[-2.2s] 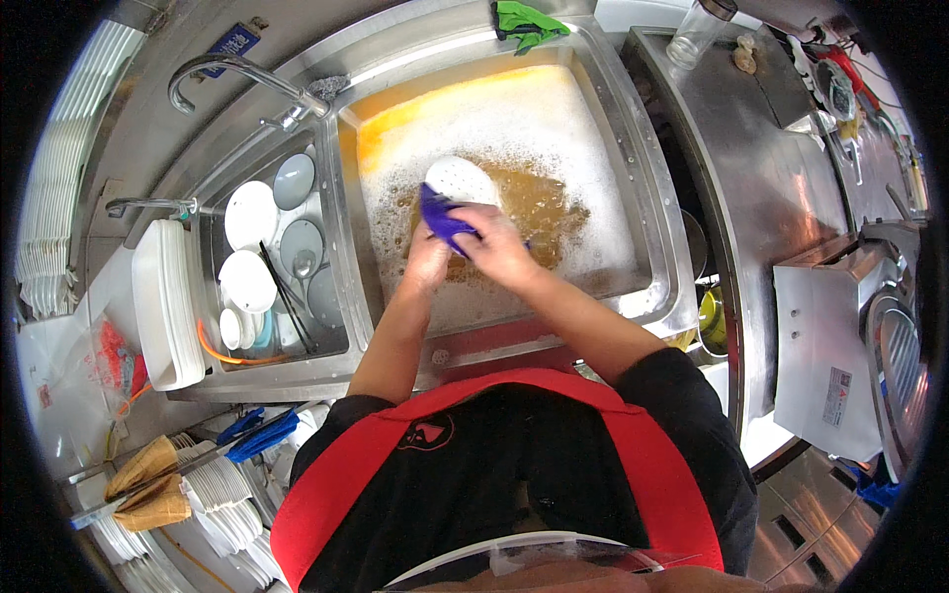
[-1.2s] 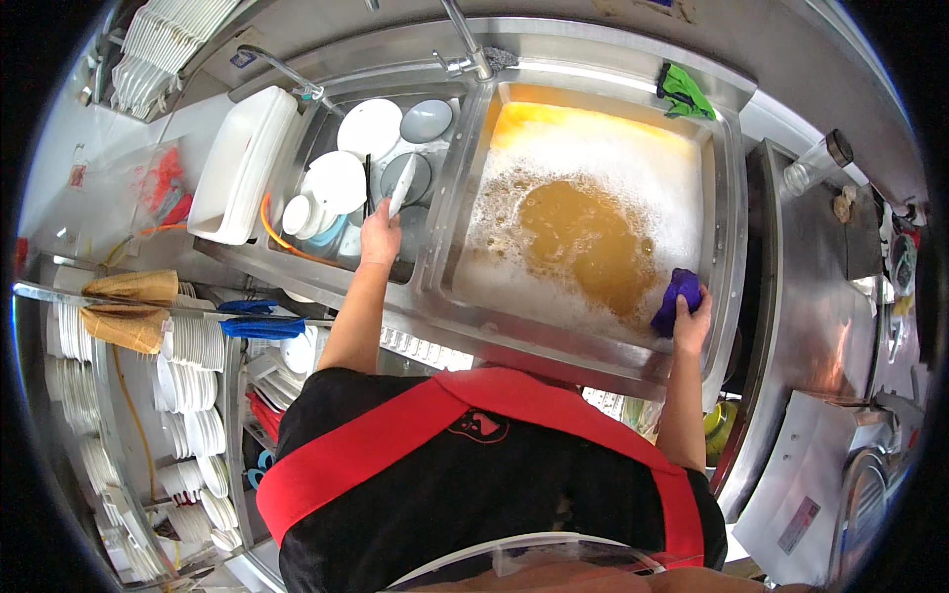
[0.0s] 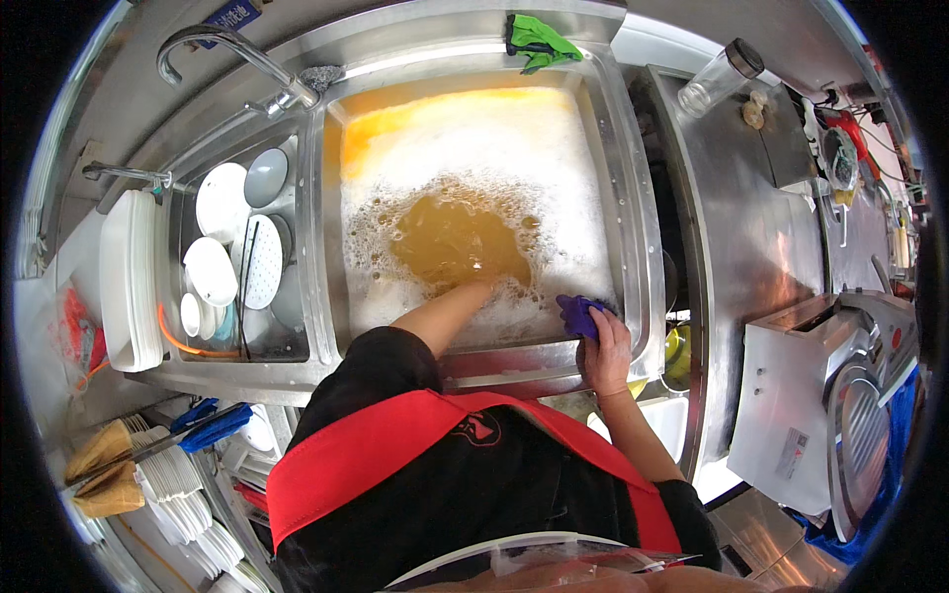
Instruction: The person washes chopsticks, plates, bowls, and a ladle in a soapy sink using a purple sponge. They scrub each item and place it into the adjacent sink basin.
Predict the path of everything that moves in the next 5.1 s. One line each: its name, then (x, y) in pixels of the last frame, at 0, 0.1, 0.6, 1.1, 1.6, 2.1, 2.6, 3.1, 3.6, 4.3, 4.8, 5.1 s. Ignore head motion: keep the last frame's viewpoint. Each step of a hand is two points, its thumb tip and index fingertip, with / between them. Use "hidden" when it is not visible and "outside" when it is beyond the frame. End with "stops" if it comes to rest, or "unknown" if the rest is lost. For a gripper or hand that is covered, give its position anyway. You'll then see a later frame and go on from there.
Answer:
purple cleaning cloth: (581, 314) (581, 313) (579, 310) (573, 304) (552, 290) (535, 279) (476, 240) (494, 242) (531, 252) (513, 258) (543, 242) (542, 245)
metal tongs: hidden hidden hidden (455, 245) (448, 234) (459, 231) (499, 191) (512, 208) (442, 212) (501, 246) (482, 259) (483, 267)
left hand: (504, 288)/(500, 281) (510, 292)/(506, 285) (452, 299)/(447, 297) (445, 270)/(447, 270) (442, 268)/(444, 262) (435, 258)/(427, 249) (455, 257)/(466, 230) (446, 270)/(459, 243) (421, 259)/(424, 253) (449, 290)/(460, 271) (419, 302)/(433, 278) (411, 301)/(429, 282)
right hand: (591, 336)/(594, 308) (590, 336)/(594, 308) (588, 334)/(593, 306) (582, 320)/(590, 295) (519, 295)/(519, 285) (536, 266)/(548, 253) (469, 249)/(478, 225) (491, 235)/(505, 223) (526, 257)/(539, 243) (516, 231)/(517, 224) (541, 230)/(544, 220) (537, 231)/(542, 221)

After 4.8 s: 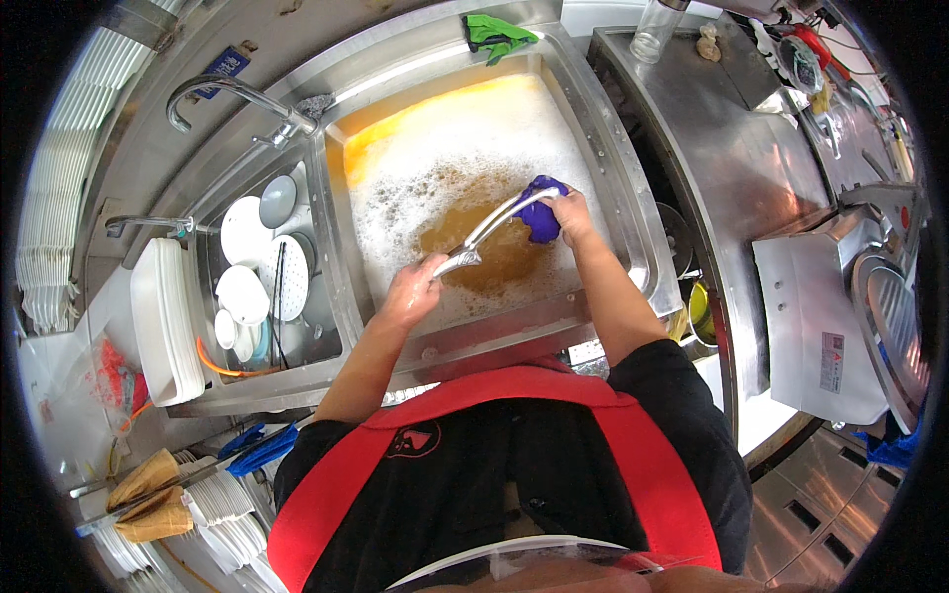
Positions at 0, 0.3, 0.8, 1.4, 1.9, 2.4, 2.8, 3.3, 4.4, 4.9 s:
purple cleaning cloth: (541, 209) (540, 212) (533, 223) (548, 219) (484, 257) (530, 221) (522, 225) (529, 249) (598, 268) (580, 253)
metal tongs: (486, 233) (488, 238) (461, 229) (434, 213) (473, 215) (498, 245) (493, 249) hidden hidden hidden
left hand: (436, 282)/(444, 258) (428, 282)/(441, 261) (423, 274)/(423, 258) (420, 254)/(426, 256) (462, 249)/(469, 273) (475, 280)/(465, 309) (470, 286)/(461, 314) (310, 288)/(316, 293) (476, 251)/(464, 249) (439, 254)/(437, 223)
right hand: (536, 198)/(538, 189) (532, 199)/(535, 190) (533, 194)/(532, 201) (545, 203)/(556, 196) (471, 220)/(465, 226) (528, 180)/(524, 192) (523, 193)/(524, 200) (534, 215)/(535, 212) (609, 283)/(617, 257) (578, 252)/(592, 234)

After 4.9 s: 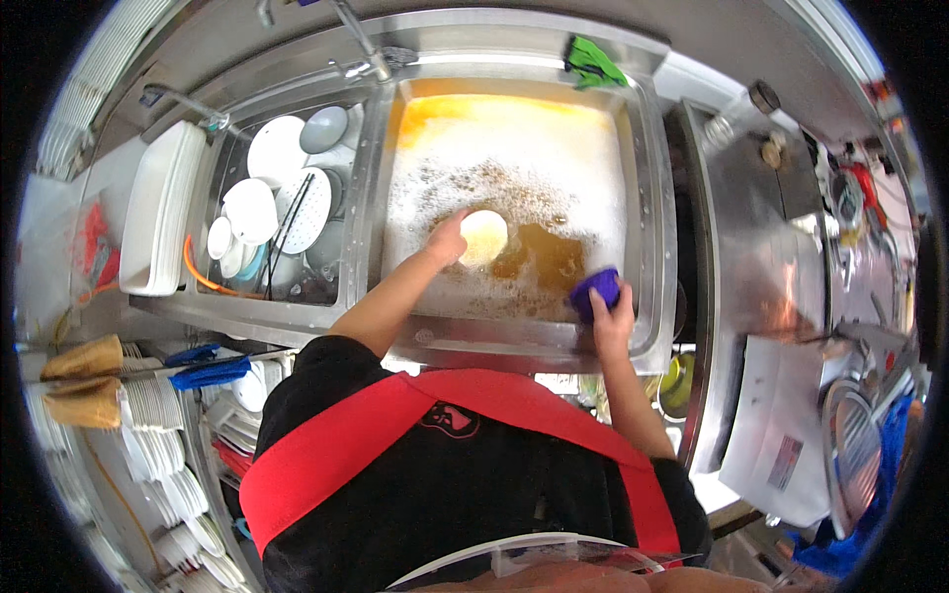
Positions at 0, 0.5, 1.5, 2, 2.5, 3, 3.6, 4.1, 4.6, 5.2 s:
purple cleaning cloth: (595, 292) (509, 236) (521, 263) (495, 242) (513, 243) (575, 293) (614, 301) stops
small white bowl: (480, 237) (503, 244) (475, 229) (499, 224) (495, 223) (345, 213) (281, 273) stops
left hand: (459, 244)/(467, 214) (489, 234)/(490, 236) (472, 236)/(478, 236) (497, 251)/(499, 250) (499, 231)/(504, 240) (363, 219)/(373, 213) (457, 187)/(441, 172) (468, 154)/(460, 148) (476, 181)/(469, 178) (497, 225)/(509, 199)
right hand: (593, 290)/(611, 279) (495, 251)/(504, 235) (521, 266)/(519, 251) (481, 241)/(472, 222) (510, 244)/(517, 214) (584, 286)/(579, 263) (619, 321)/(619, 300) (611, 340)/(606, 318) (611, 338)/(606, 316) (610, 329)/(606, 309)

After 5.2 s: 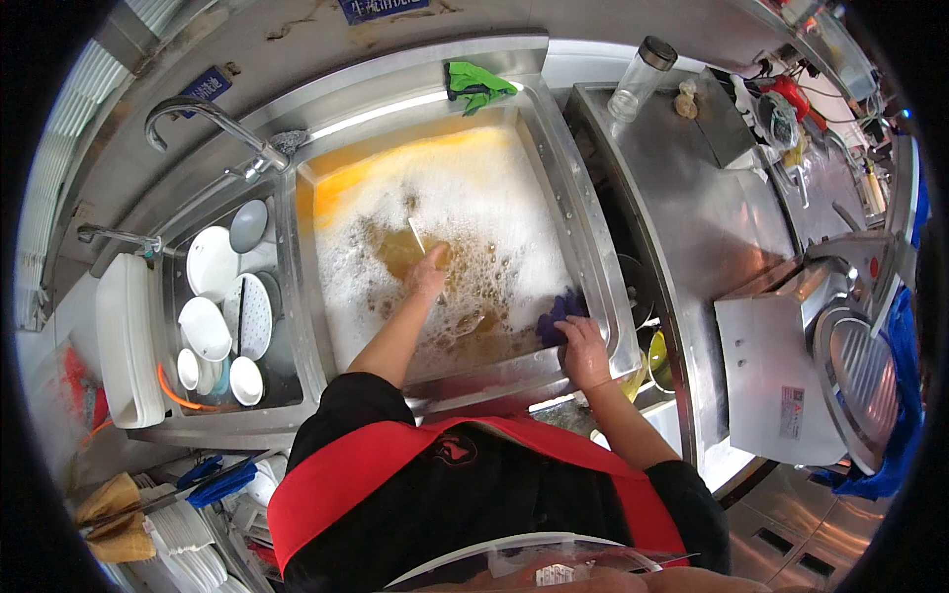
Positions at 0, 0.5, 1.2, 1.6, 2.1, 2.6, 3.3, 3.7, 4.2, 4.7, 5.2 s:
purple cleaning cloth: (562, 317) (511, 301) (467, 254) (437, 229) (442, 286) (431, 291) (454, 243) (472, 259) (455, 272) (479, 269) (529, 302)
white rectangular plate: (423, 249) (412, 277) (419, 275) (419, 257) (398, 253) (393, 269) (416, 293) (407, 284) (405, 288) (409, 308) (294, 298)
left hand: (434, 273)/(438, 243) (400, 278)/(396, 261) (407, 281)/(403, 268) (402, 259)/(405, 260) (376, 256)/(383, 254) (412, 261)/(426, 261) (447, 288)/(467, 304) (419, 277)/(466, 296) (422, 279)/(450, 300) (426, 297)/(453, 320) (289, 311)/(303, 303)
right hand: (571, 342)/(560, 325) (530, 285)/(524, 269) (472, 270)/(468, 244) (433, 219)/(440, 208) (445, 304)/(438, 288) (431, 286)/(431, 273) (455, 231)/(465, 219) (460, 238)/(464, 234) (455, 264)/(458, 250) (474, 253)/(479, 241) (525, 280)/(530, 276)

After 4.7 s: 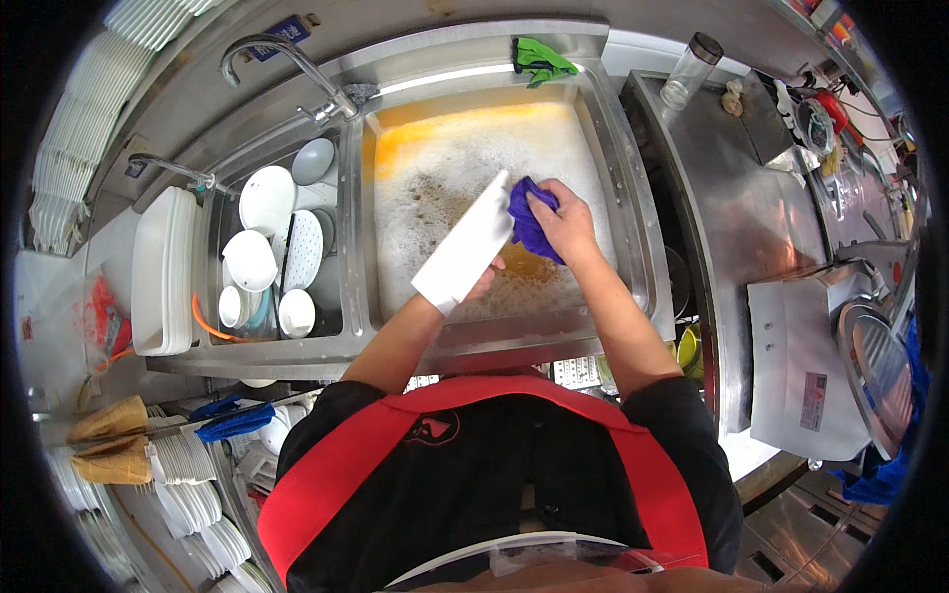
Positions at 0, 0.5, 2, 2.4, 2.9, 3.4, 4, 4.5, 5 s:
purple cleaning cloth: (534, 218) (574, 266) (608, 300) (478, 218) (544, 229) (562, 243) (498, 225) (489, 235) (545, 195)
white rectangular plate: (466, 243) (347, 233) (293, 242) stops
white rounded-square plate: hidden hidden (518, 221) (516, 211) (502, 245) (483, 224) (478, 217) (480, 213) (508, 208)
left hand: (480, 242)/(502, 268) (340, 247)/(355, 242) (498, 223)/(493, 212) (489, 244)/(485, 214) (488, 264)/(472, 224) (457, 226)/(464, 229) (438, 208)/(450, 213) (434, 213)/(450, 211) (471, 204)/(458, 200)
right hand: (532, 201)/(536, 194) (573, 243)/(578, 241) (609, 312)/(618, 289) (473, 242)/(478, 213) (532, 218)/(543, 215) (555, 222)/(567, 232) (499, 234)/(504, 214) (486, 257)/(483, 233) (533, 204)/(539, 187)

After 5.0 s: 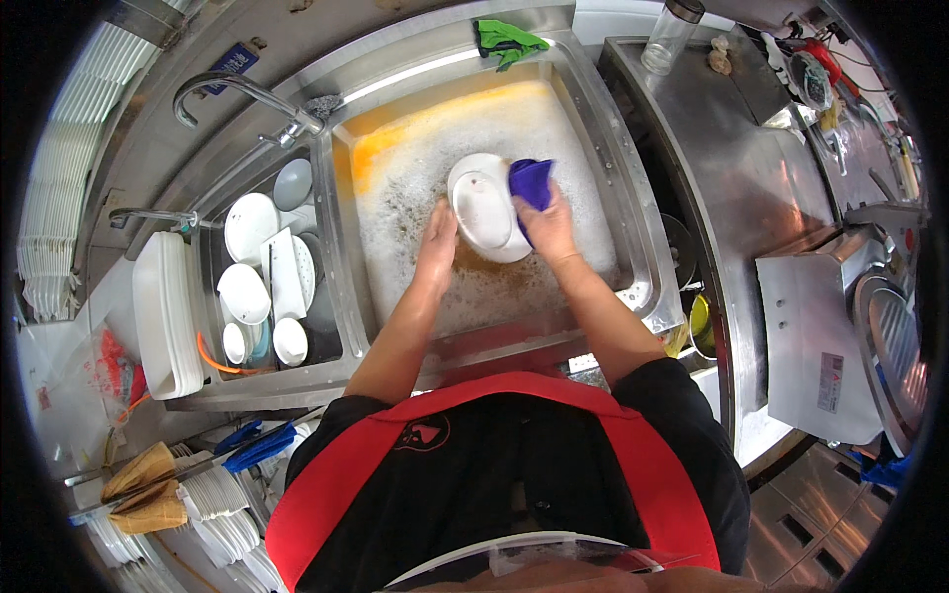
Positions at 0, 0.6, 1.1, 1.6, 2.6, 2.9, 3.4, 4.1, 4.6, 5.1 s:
purple cleaning cloth: (529, 187) (507, 207) (506, 259) (627, 274) (621, 266) (620, 265) (622, 273) (623, 284) (619, 280) (614, 276)
white rounded-square plate: (491, 208) (482, 242) (468, 229) (500, 226) (347, 245) (303, 276) (286, 283) stops
round white dish: hidden hidden hidden hidden hidden hidden hidden hidden (515, 207) (492, 233)
left hand: (451, 208)/(439, 203) (436, 236)/(456, 240) (440, 225)/(440, 221) (475, 247)/(469, 245) (325, 269)/(320, 264) (299, 301)/(303, 293) (415, 207)/(406, 208) (489, 192)/(475, 193) (481, 210)/(473, 207) (481, 231)/(464, 209)
right hand: (517, 198)/(522, 180) (498, 222)/(500, 192) (512, 283)/(490, 275) (639, 290)/(632, 266) (631, 284)/(628, 252) (632, 283)/(628, 253) (634, 290)/(629, 261) (631, 302)/(629, 274) (631, 299)/(626, 270) (622, 292)/(620, 265)

